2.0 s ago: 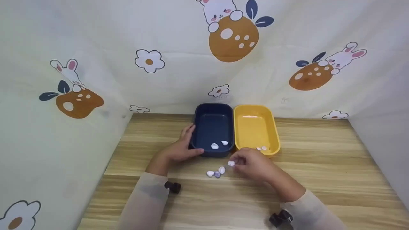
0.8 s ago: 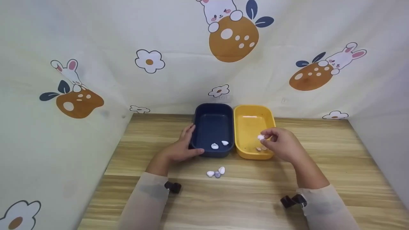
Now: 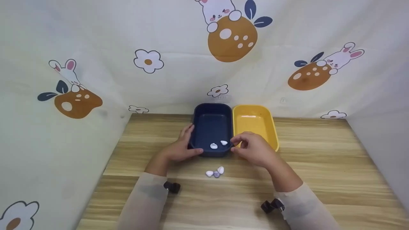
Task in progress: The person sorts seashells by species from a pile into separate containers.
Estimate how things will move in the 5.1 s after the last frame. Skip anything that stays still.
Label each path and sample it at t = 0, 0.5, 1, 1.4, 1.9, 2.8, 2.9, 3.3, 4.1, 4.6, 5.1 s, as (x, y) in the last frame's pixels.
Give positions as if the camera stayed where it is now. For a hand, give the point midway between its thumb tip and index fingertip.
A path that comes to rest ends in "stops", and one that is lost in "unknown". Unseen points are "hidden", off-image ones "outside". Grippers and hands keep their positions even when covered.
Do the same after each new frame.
white clam shell: (220, 170) (220, 170) (220, 170) (220, 170) (220, 170) (220, 168) (220, 167) (219, 164) (219, 141) (219, 139) (214, 145)
right hand: (229, 149) (220, 152) (219, 162) (217, 168) (217, 173) (217, 172) (217, 172) (216, 168) (214, 145) (216, 141) (213, 147)

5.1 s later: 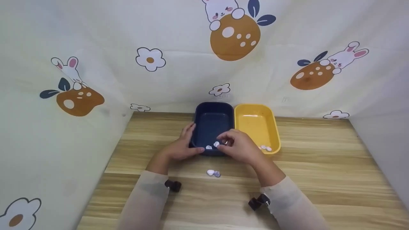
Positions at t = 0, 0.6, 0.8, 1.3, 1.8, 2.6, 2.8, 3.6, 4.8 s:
purple-gray seashell: (217, 174) (217, 174) (217, 174) (217, 173) (217, 173) (218, 169) (218, 167) (243, 145) (259, 137)
right hand: (215, 146) (214, 165) (215, 167) (213, 173) (215, 177) (215, 173) (215, 172) (241, 149) (256, 140)

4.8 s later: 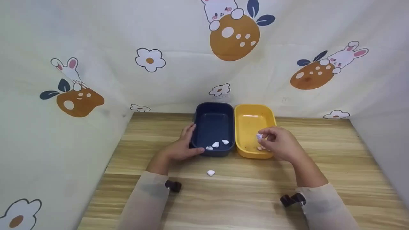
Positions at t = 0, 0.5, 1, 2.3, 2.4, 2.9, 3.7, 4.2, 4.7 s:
purple-gray seashell: (259, 137) (254, 150) stops
white clam shell: (211, 172) (211, 172) (211, 172) (211, 172) (211, 172) (211, 172) (211, 172) (211, 171) (217, 157)
right hand: (256, 140) (253, 142) (233, 147) (207, 162) (207, 165) (207, 175) (208, 177) (209, 175) (215, 161)

